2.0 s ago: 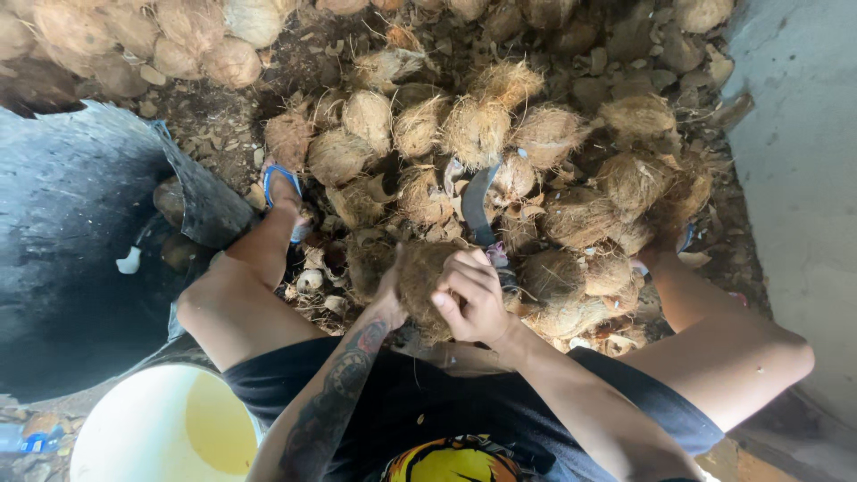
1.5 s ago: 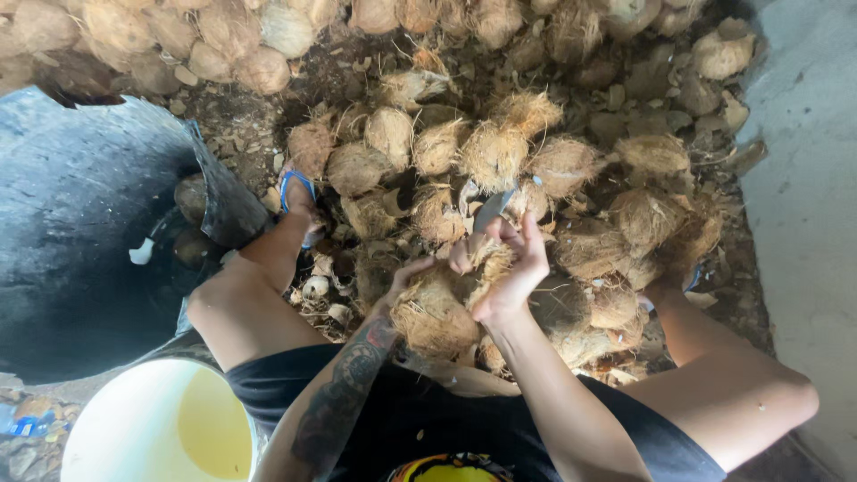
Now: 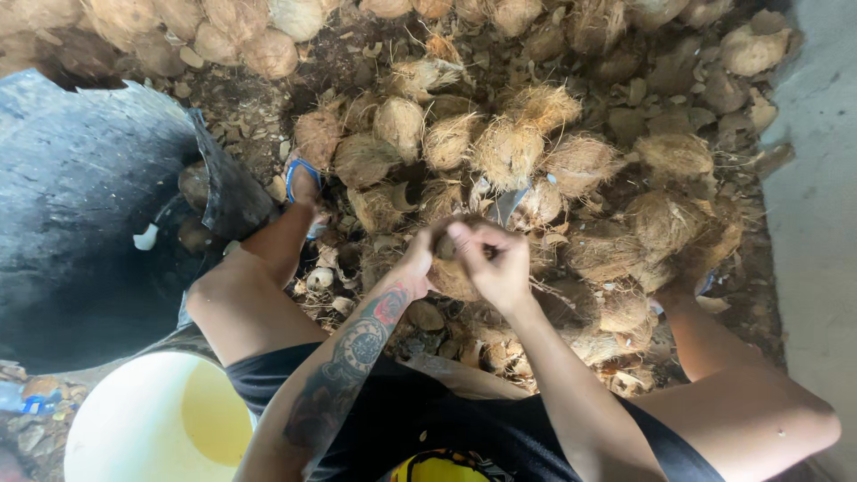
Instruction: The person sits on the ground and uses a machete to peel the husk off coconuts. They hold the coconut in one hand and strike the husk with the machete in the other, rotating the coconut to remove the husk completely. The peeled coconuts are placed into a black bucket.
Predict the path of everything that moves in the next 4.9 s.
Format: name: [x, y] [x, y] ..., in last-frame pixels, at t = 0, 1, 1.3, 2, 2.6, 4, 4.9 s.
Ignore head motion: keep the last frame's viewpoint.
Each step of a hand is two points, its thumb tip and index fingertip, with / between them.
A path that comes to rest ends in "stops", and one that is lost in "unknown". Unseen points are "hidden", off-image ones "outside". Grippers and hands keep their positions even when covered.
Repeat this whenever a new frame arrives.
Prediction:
brown coconut: [455, 265] [529, 273] [525, 271] [475, 217] [429, 239] [423, 242] [401, 266]
curved machete with black handle: [502, 212] [502, 212] [502, 212] [502, 212] [502, 212] [502, 212] [544, 292]
long strip of fibrous husk: hidden [676, 196] [678, 159] [609, 246] hidden hidden hidden
left hand: [456, 208]/[474, 223] [488, 255]/[516, 255] [515, 278]/[553, 232] [439, 197]/[475, 201] [391, 217]/[419, 215] [392, 216]/[414, 213] [372, 242]/[408, 238]
right hand: [451, 231]/[460, 261] [835, 185]/[792, 176] [854, 143]/[790, 177] [485, 266]/[507, 236] [682, 148]/[687, 153] [515, 197]/[521, 201] [495, 366]/[505, 371]

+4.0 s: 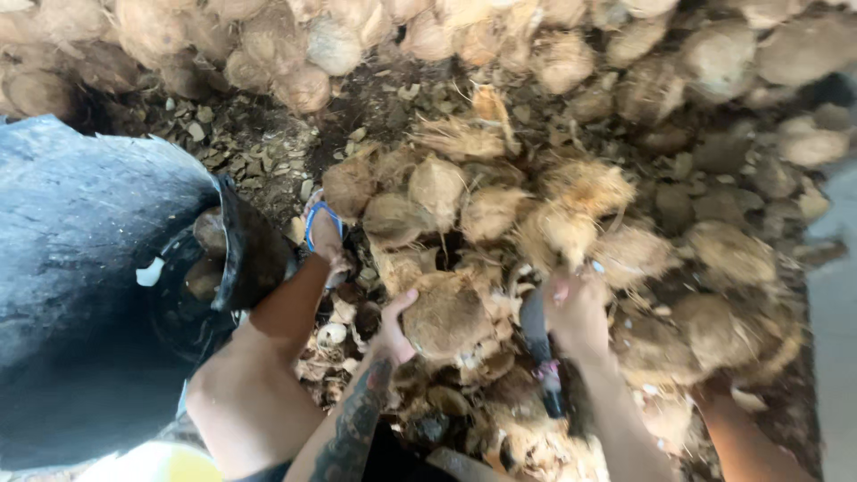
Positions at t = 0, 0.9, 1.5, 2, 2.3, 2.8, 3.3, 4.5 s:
brown coconut: [446, 317] [423, 348] [438, 348] [445, 345] [441, 359] [434, 340] [441, 333] [437, 356]
curved machete with black handle: [538, 341] [616, 473] outside outside [495, 426] [495, 423] [504, 464] [534, 461]
left hand: [416, 289]/[437, 281] [394, 322]/[431, 316] [413, 325]/[425, 317] [412, 325]/[423, 321] [427, 329]/[433, 322] [408, 323]/[426, 318] [421, 335]/[432, 306] [403, 322]/[438, 320]
right hand: [550, 282]/[554, 283] outside outside outside [483, 476]/[493, 479] outside/[493, 481] outside outside

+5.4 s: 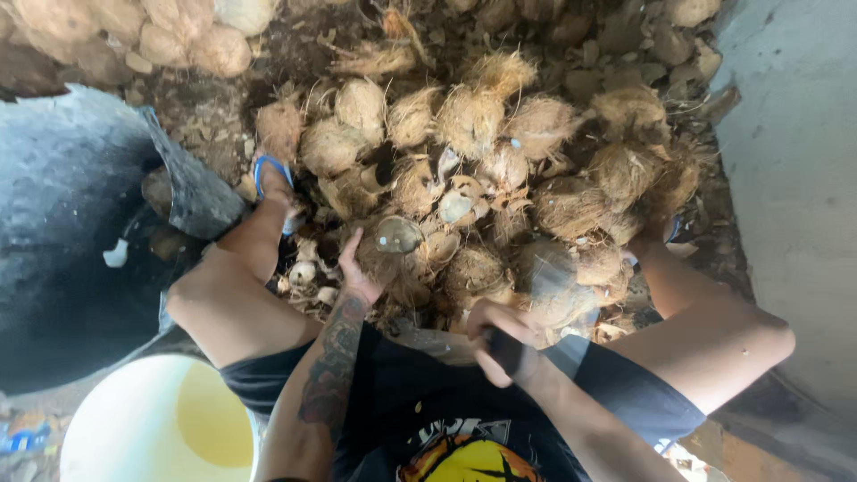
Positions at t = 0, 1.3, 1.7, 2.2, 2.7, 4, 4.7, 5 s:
curved machete with black handle: [536, 321] [468, 297] [457, 309] [602, 388] [618, 371] [454, 294] [527, 227] [451, 288]
right hand: [476, 333]/[471, 343] [462, 338]/[467, 351] [469, 334]/[472, 338] [476, 337]/[480, 338] [466, 337]/[467, 342] [469, 308]/[473, 338] [468, 336]/[478, 344] [468, 337]/[472, 342]

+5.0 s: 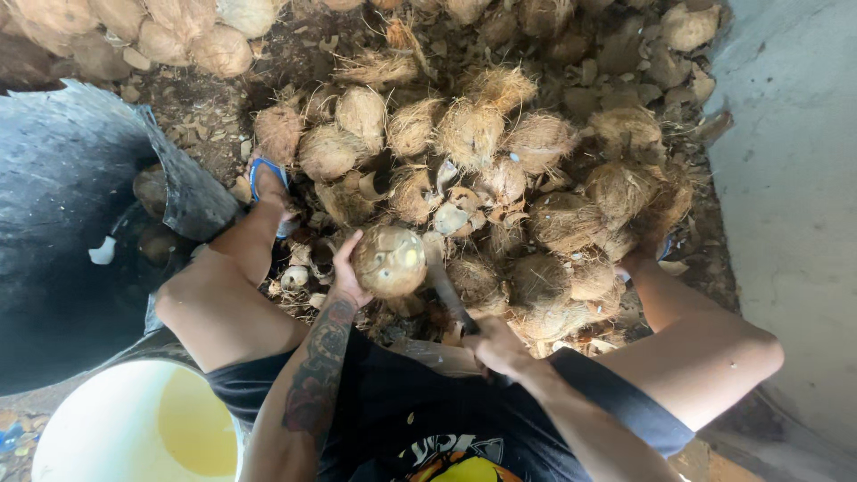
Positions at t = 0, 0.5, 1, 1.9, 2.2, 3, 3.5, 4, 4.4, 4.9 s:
brown coconut: [390, 261] [396, 263] [387, 254] [381, 246] [386, 255] [377, 246] [391, 249] [398, 255] [388, 256] [386, 256]
curved machete with black handle: [451, 297] [469, 319] [502, 280] [429, 294] [522, 298] [434, 298] [657, 403] [551, 321] [475, 291] [454, 301]
left hand: [361, 231]/[385, 231] [366, 236]/[390, 239] [346, 240]/[381, 227] [343, 237]/[368, 227] [349, 235]/[377, 230] [336, 232]/[372, 221] [365, 234]/[384, 231] [372, 238]/[382, 236] [350, 234]/[378, 229] [351, 236]/[378, 234]
right hand: [467, 347]/[471, 353] [474, 353]/[486, 361] [457, 366]/[464, 366] [436, 346]/[443, 346] [470, 348]/[473, 358] [456, 348]/[463, 344] [481, 356]/[489, 357] [463, 366]/[470, 372] [471, 338]/[476, 353] [452, 347]/[463, 364]

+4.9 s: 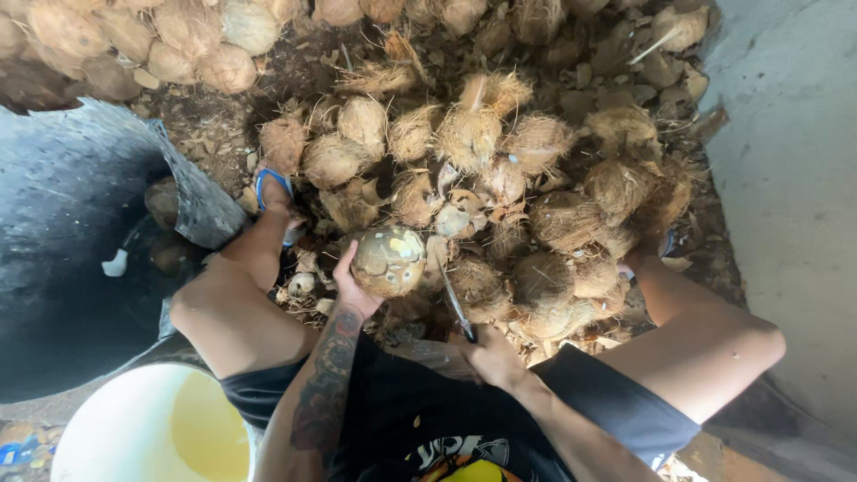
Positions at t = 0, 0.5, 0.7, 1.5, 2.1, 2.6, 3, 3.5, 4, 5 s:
brown coconut: [388, 261] [382, 258] [378, 261] [384, 264] [383, 261] [386, 273] [388, 265] [382, 266] [387, 273] [371, 265]
curved machete with black handle: [455, 303] [432, 291] [468, 284] [637, 374] [625, 388] [568, 294] [452, 298] [431, 297] [626, 413] [496, 306]
left hand: [354, 242]/[380, 240] [349, 237]/[374, 242] [336, 238]/[369, 238] [359, 248]/[377, 244] [351, 243]/[375, 242] [361, 243]/[384, 254] [358, 244]/[389, 243] [358, 238]/[385, 243] [364, 247]/[386, 251] [339, 235]/[366, 236]
right hand: [455, 348]/[466, 365] [438, 341]/[449, 339] [468, 336]/[472, 345] [487, 332]/[483, 338] [469, 332]/[472, 336] [484, 341]/[484, 351] [465, 359]/[468, 365] [455, 346]/[456, 349] [472, 348]/[492, 381] [456, 359]/[458, 364]

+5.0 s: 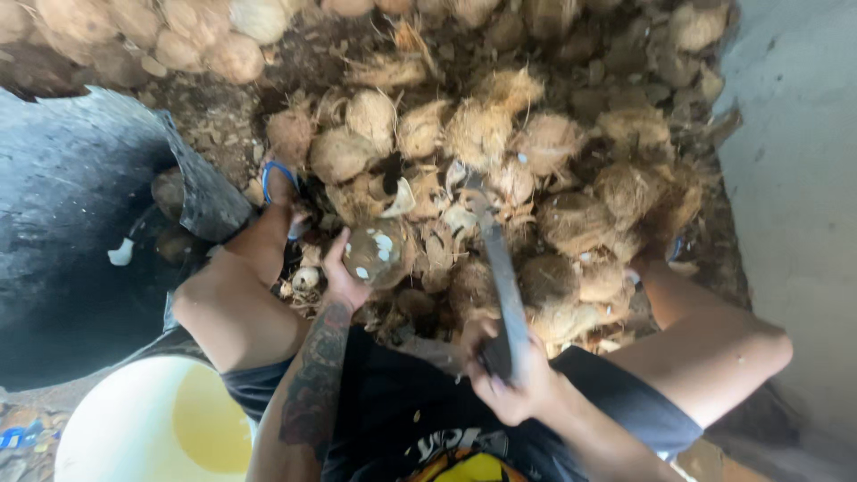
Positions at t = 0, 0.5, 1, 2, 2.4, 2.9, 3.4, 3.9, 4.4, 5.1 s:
brown coconut: [378, 254] [386, 253] [379, 249] [399, 276] [392, 260] [401, 275] [398, 270] [397, 253] [394, 246] [401, 258]
curved machete with black handle: [506, 301] [490, 285] [483, 279] [479, 313] [448, 302] [494, 339] [528, 376] [555, 261] [436, 288] [449, 295]
left hand: [346, 225]/[372, 225] [357, 233]/[386, 230] [346, 233]/[375, 226] [384, 246]/[393, 249] [371, 239]/[385, 242] [388, 251]/[392, 254] [386, 249]/[395, 242] [369, 235]/[389, 227] [367, 230]/[391, 223] [377, 237]/[403, 236]
right hand: [464, 354]/[466, 359] [474, 334]/[476, 345] [488, 334]/[483, 337] [493, 354]/[499, 361] [463, 337]/[470, 350] [497, 348]/[488, 355] [488, 353]/[490, 364] [473, 356]/[481, 354] [459, 353]/[462, 346] [462, 341]/[458, 340]

